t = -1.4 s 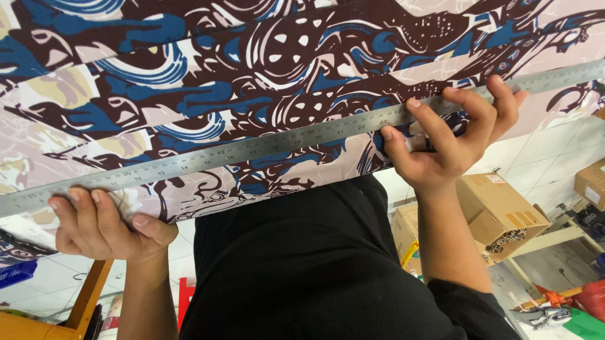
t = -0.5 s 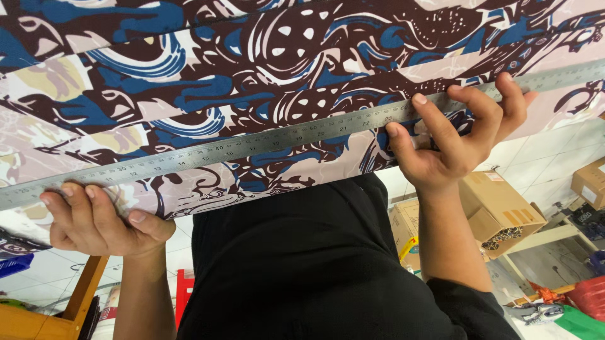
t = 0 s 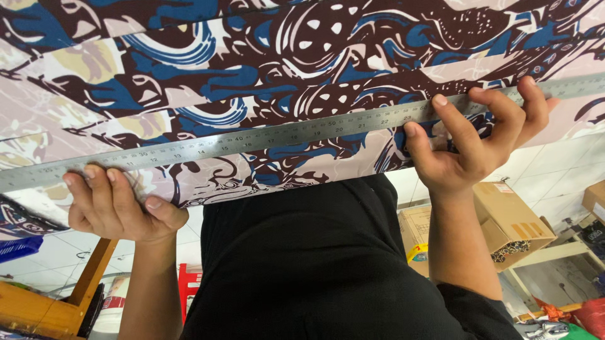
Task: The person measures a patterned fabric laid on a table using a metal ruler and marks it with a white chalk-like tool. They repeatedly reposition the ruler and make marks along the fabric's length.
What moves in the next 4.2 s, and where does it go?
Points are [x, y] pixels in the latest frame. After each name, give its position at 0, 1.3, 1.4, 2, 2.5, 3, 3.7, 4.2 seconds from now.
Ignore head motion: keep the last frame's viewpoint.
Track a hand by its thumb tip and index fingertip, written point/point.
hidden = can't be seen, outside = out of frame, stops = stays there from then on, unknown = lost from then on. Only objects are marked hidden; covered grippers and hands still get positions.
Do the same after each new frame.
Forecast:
long metal ruler: [331, 127] [321, 128] [323, 130] [282, 138] [288, 127] [292, 125] [281, 141] [279, 144]
left hand: [148, 196]/[111, 166] [144, 210]/[112, 184] [135, 210]/[102, 189] [20, 208]/outside [17, 198]/outside [31, 196]/outside [23, 196]/outside [20, 201]/outside
right hand: [410, 128]/[428, 110] [424, 123]/[439, 105] [420, 116]/[436, 98] [402, 113]/[423, 99] [405, 107]/[427, 92] [407, 110]/[430, 89] [421, 122]/[446, 99] [420, 120]/[443, 97]

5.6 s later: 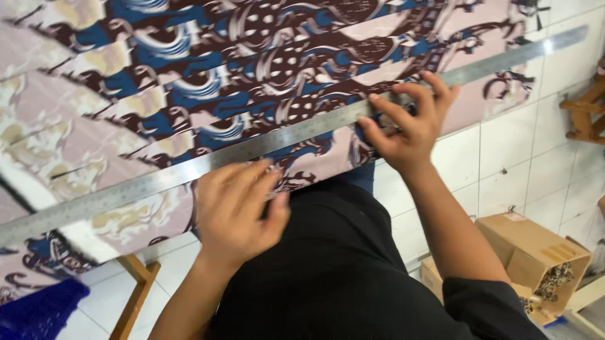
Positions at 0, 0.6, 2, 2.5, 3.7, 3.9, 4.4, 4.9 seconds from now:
long metal ruler: [304, 130] [312, 126] [318, 109] [312, 109] [316, 109] [316, 110] [315, 107] [306, 117]
left hand: [276, 193]/[270, 176] [337, 157]/[331, 124] [339, 157]/[325, 116] [333, 163]/[321, 116] [335, 159]/[311, 124] [335, 161]/[308, 122] [335, 159]/[314, 115] [329, 166]/[319, 121]
right hand: [360, 121]/[372, 104] [356, 120]/[366, 102] [358, 109]/[369, 87] [357, 105]/[369, 83] [357, 106]/[368, 81] [360, 105]/[368, 80] [358, 104]/[368, 79] [355, 112]/[366, 91]

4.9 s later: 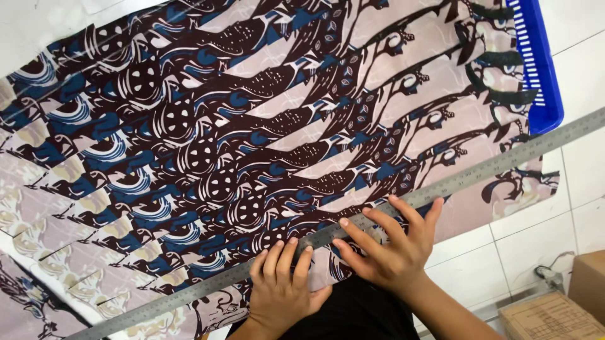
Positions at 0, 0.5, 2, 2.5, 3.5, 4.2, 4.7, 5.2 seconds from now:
long metal ruler: [293, 248] [295, 248] [295, 244] [292, 246] [289, 237] [272, 254] [258, 259] [308, 221]
left hand: [329, 280]/[307, 249] [329, 281]/[307, 249] [328, 282]/[297, 250] [328, 282]/[298, 251] [326, 274]/[295, 239] [145, 323]/[117, 316] [134, 327]/[107, 324] [150, 327]/[120, 328]
right hand: [338, 240]/[344, 224] [335, 242]/[341, 223] [328, 235]/[349, 214] [332, 236]/[347, 218] [334, 229]/[342, 211] [361, 227]/[362, 215] [363, 214]/[363, 202] [349, 225]/[360, 214]

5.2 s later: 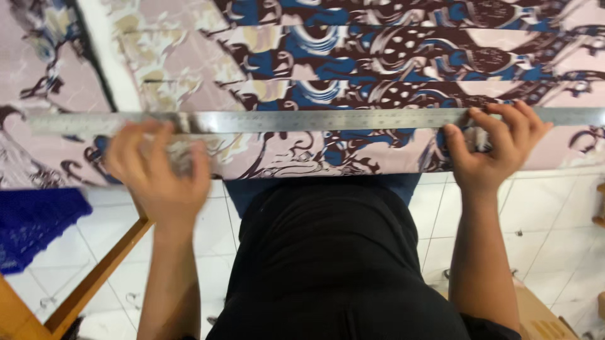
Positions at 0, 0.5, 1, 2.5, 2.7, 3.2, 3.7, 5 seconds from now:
left hand: [198, 144]/[168, 123] [262, 157]/[253, 139] [259, 156]/[251, 139] [265, 157]/[254, 136] [265, 157]/[254, 136] [263, 154]/[255, 134] [263, 153]/[257, 134] [255, 156]/[247, 135]

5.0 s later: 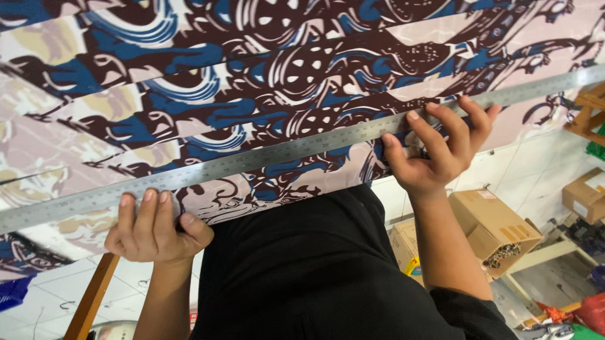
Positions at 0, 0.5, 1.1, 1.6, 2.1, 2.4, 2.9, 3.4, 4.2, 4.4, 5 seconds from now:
left hand: [182, 214]/[163, 194] [184, 213]/[164, 193] [185, 213]/[166, 195] [185, 212]/[167, 193] [185, 213]/[166, 193] [185, 213]/[168, 192] [186, 212]/[166, 192] [186, 214]/[166, 193] [183, 213]/[163, 192] [186, 215]/[167, 193] [181, 229]/[164, 201]
right hand: [386, 134]/[407, 119] [386, 131]/[422, 111] [386, 132]/[410, 117] [386, 131]/[412, 119] [387, 133]/[417, 117] [385, 132]/[413, 113] [387, 132]/[408, 113] [387, 136]/[408, 115] [389, 137]/[410, 118] [390, 140]/[410, 122] [400, 143]/[417, 118]

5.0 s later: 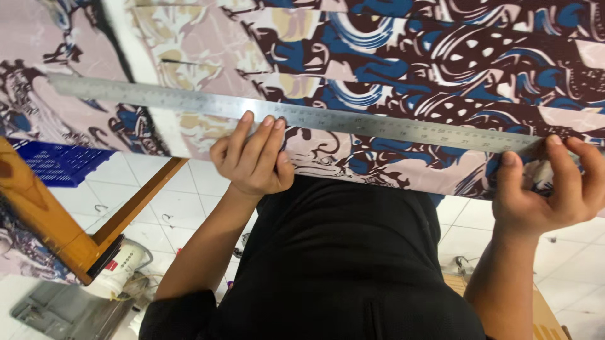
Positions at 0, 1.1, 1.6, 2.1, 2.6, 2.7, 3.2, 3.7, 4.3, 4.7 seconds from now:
long metal ruler: [449, 136] [442, 125] [450, 123] [457, 126] [448, 121] [446, 118] [445, 116] [460, 122] [462, 122] [457, 117]
left hand: [280, 150]/[278, 119] [291, 145]/[279, 112] [417, 162]/[423, 118] [410, 159]/[414, 109] [227, 105]/[188, 69] [227, 106]/[187, 76] [224, 106]/[185, 79] [244, 105]/[196, 73] [422, 169]/[432, 127] [415, 164]/[427, 127]
right hand: [513, 164]/[546, 145] [511, 144]/[550, 135] [513, 142]/[555, 132] [522, 150]/[562, 139] [514, 150]/[545, 135] [513, 149]/[544, 134] [518, 145]/[546, 130] [515, 139]/[550, 129] [513, 140]/[554, 133] [516, 137]/[557, 129]

